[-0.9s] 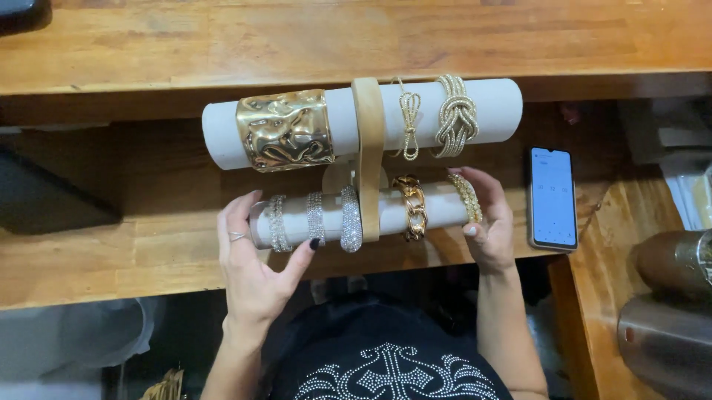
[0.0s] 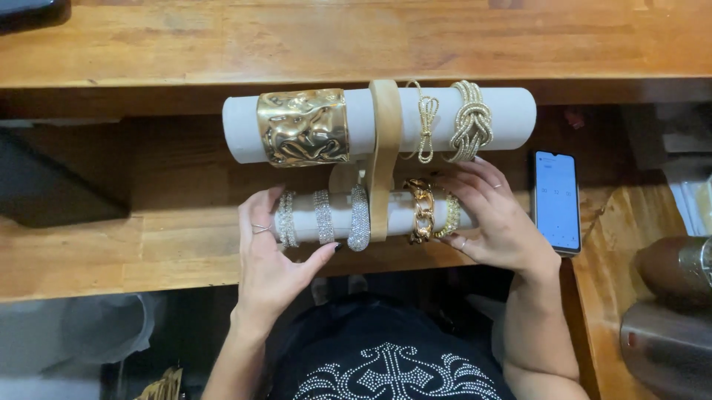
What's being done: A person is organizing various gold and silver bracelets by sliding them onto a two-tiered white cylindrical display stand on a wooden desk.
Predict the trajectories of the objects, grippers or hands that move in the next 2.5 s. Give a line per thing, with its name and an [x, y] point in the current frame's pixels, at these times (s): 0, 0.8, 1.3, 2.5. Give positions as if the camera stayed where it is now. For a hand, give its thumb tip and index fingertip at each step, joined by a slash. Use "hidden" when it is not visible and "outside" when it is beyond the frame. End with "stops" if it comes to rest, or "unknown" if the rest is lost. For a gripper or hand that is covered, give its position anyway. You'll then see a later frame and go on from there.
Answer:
left hand: [332, 247]/[278, 185] [332, 254]/[266, 184] [321, 252]/[262, 188] [382, 243]/[360, 214]
right hand: [433, 237]/[439, 182] [427, 254]/[448, 184] [409, 239]/[419, 196] [454, 249]/[482, 203]

